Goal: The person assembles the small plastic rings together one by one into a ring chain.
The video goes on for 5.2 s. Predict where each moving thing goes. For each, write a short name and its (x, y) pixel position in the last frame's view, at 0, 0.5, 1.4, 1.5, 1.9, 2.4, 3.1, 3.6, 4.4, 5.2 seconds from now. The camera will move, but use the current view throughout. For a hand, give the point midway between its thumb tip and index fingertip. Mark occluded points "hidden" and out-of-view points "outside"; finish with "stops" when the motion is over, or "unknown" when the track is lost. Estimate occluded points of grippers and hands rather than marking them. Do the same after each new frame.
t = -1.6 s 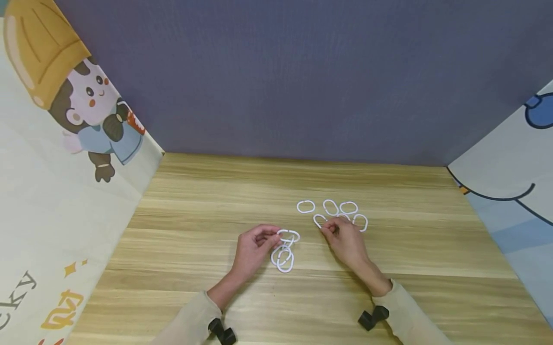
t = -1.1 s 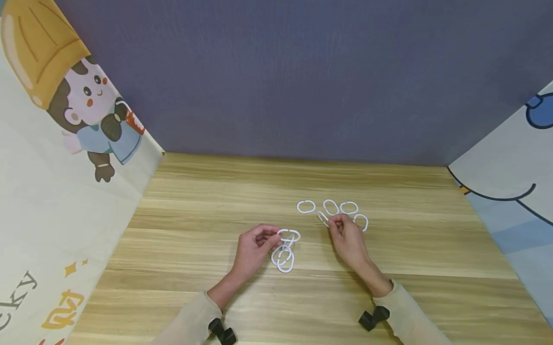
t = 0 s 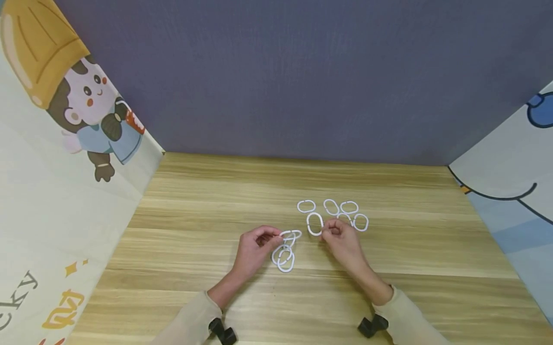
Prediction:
white plastic ring: (314, 224) (310, 228) (302, 235) (303, 235) (303, 241) (303, 245) (303, 242) (298, 248) (293, 238) (293, 241)
right hand: (326, 234) (321, 238) (313, 244) (313, 244) (314, 249) (313, 245) (316, 242) (311, 246) (327, 229) (356, 225)

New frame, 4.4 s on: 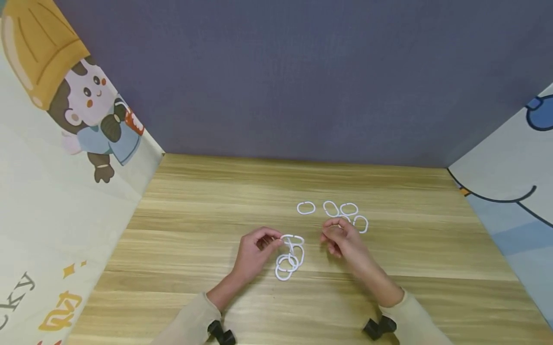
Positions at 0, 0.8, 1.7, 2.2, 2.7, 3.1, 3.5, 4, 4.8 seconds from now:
white plastic ring: (360, 224) hidden (362, 222) (366, 227) (363, 223) (358, 217) (350, 220) (342, 224) (322, 231)
right hand: (326, 231) (356, 227) (371, 227) (377, 229) (374, 222) (366, 218) (359, 223) (350, 231) (332, 238)

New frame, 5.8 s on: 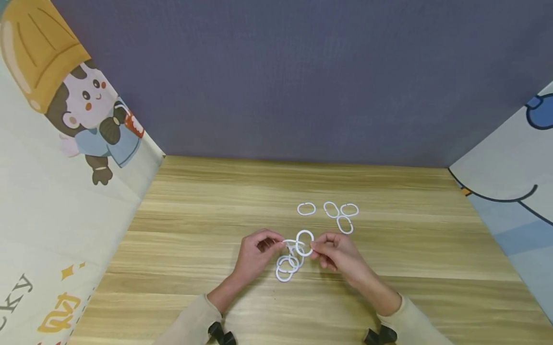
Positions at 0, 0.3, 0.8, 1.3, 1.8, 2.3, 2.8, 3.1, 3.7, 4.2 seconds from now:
white plastic ring: (305, 243) (306, 240) (313, 234) (310, 232) (305, 238) (300, 245) (297, 246) (294, 241) hidden hidden
right hand: (314, 250) (316, 248) (320, 246) (316, 244) (311, 247) (304, 255) (305, 258) (309, 256) (325, 247) (336, 239)

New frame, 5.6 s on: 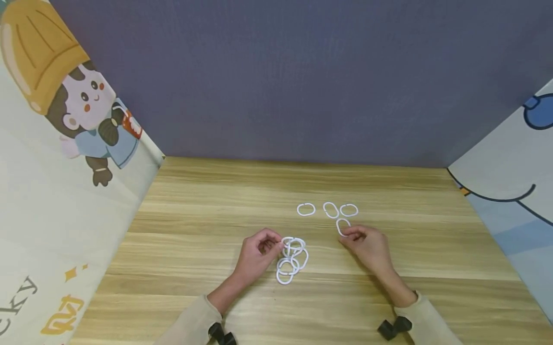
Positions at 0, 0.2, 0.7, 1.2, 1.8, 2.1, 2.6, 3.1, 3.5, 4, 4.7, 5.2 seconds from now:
white plastic ring chain: (292, 260) (292, 260) (293, 247) stops
white plastic ring: (343, 227) (338, 230) (333, 219) (334, 216) (337, 215) (335, 217) (335, 216) (329, 218) (325, 219) (316, 221) (306, 226) (307, 228)
left hand: (284, 245) (284, 245) (285, 234) stops
right hand: (345, 238) (342, 242) (339, 230) (340, 227) (347, 221) (347, 223) (345, 226) (339, 227) (334, 229) (326, 231) (315, 235) (318, 238)

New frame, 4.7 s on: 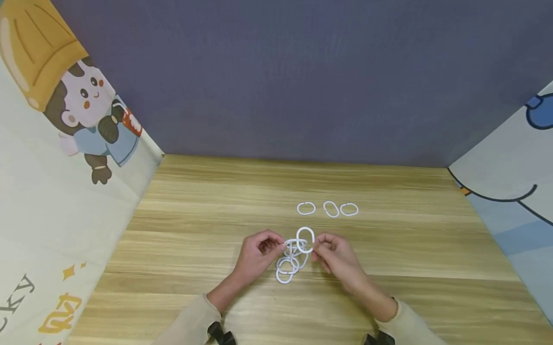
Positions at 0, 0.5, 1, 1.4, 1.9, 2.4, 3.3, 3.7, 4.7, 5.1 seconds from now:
white plastic ring: (305, 240) (307, 241) (309, 249) (309, 251) (308, 251) (304, 254) (300, 251) hidden hidden hidden
right hand: (315, 249) (317, 252) (320, 254) (317, 249) (318, 249) (314, 255) (314, 254) (319, 249) (342, 228) (352, 222)

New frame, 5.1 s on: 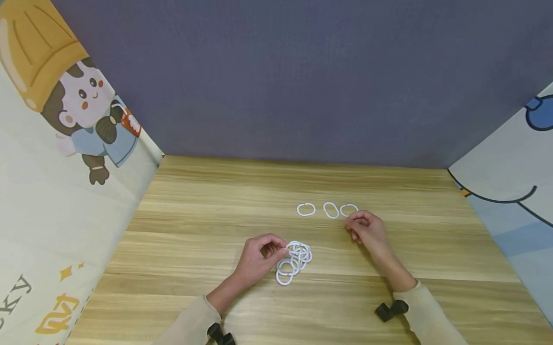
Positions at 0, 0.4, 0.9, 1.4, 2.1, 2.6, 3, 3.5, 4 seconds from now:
white plastic ring: (349, 210) (349, 210) (350, 213) (353, 215) (357, 204) (358, 206) (348, 208) (336, 214) (329, 221)
right hand: (352, 223) (360, 218) (359, 220) (359, 223) (366, 210) (370, 208) (359, 213) (347, 221) (338, 228)

